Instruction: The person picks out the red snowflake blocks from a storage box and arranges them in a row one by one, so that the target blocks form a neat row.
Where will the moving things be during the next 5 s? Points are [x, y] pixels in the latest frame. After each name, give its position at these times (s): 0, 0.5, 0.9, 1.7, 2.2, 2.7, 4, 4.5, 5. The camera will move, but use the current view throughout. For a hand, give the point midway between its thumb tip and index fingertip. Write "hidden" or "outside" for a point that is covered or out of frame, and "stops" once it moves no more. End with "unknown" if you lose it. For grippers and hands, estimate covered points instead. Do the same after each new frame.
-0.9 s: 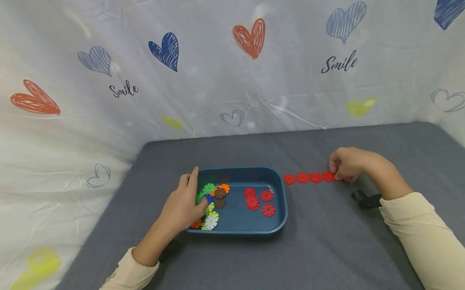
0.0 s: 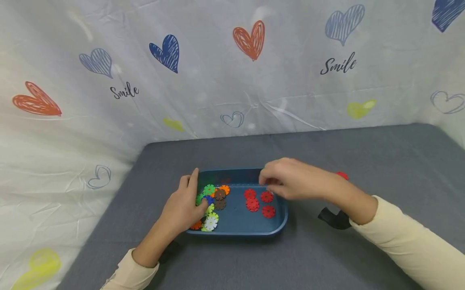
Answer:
red snowflake block: [250, 194] [252, 198] [254, 202] [252, 195] [246, 189] [249, 187] [271, 182] [291, 180] [310, 177]
right hand: [265, 189] [246, 203] [249, 208] [243, 199] [243, 188] [246, 184] [273, 178] [292, 176] [313, 174]

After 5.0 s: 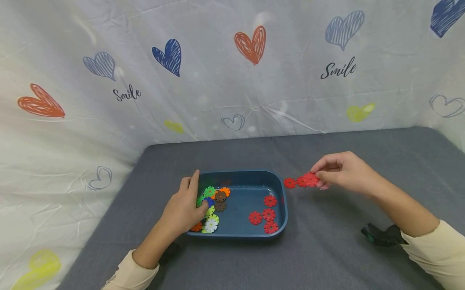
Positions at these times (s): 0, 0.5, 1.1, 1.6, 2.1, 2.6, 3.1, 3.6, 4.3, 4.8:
red snowflake block: [310, 180] [332, 177] [353, 178] stops
right hand: [313, 176] [336, 173] [355, 175] [362, 176] [361, 176] [361, 177] [360, 178] [357, 180] [260, 212] [255, 222]

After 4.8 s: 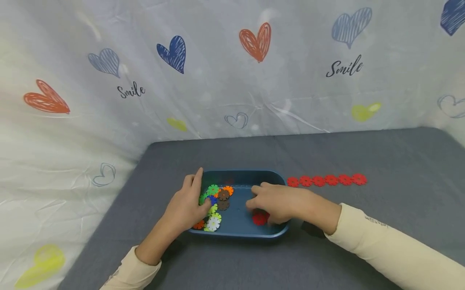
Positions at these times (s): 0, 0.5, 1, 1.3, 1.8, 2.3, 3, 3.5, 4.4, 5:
red snowflake block: [259, 218] [259, 218] [255, 224] [256, 219] [251, 213] [251, 201] [266, 191] [286, 186] [325, 180] [355, 175]
right hand: [258, 220] [255, 210] [252, 222] [255, 220] [249, 211] [249, 200] [268, 187] [287, 183] [327, 177] [357, 170]

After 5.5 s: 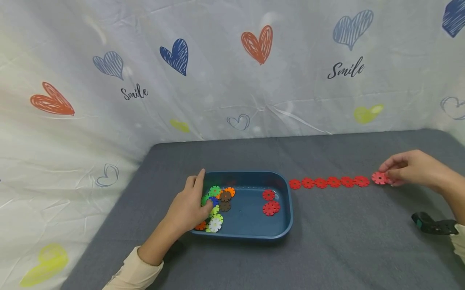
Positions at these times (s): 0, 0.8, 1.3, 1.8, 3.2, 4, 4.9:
red snowflake block: [271, 209] [271, 209] [271, 209] [271, 209] [261, 202] [256, 197] [265, 189]

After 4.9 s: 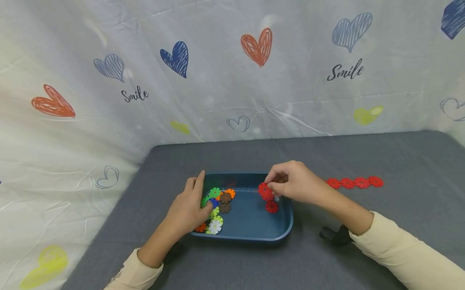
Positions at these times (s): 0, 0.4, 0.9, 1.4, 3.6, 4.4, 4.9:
red snowflake block: [265, 190] [279, 184] [304, 181] [333, 179] [390, 182] stops
red snowflake block: [269, 197] [269, 197] [269, 197] [269, 197] [269, 197] [269, 197] [265, 208]
right hand: [267, 188] [282, 182] [308, 178] [337, 176] [400, 176] [286, 202] [264, 211]

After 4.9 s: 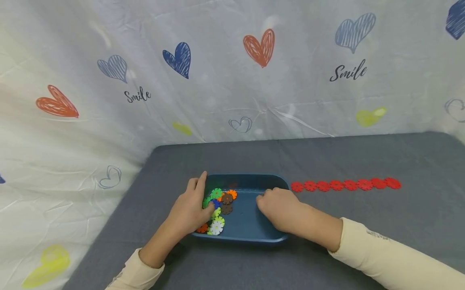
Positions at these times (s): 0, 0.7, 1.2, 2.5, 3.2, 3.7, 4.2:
red snowflake block: [267, 208] [262, 226] [255, 219] [256, 210] [270, 204] [289, 196] [317, 190]
right hand: [266, 212] [261, 228] [253, 218] [258, 208] [273, 202] [292, 193] [321, 186]

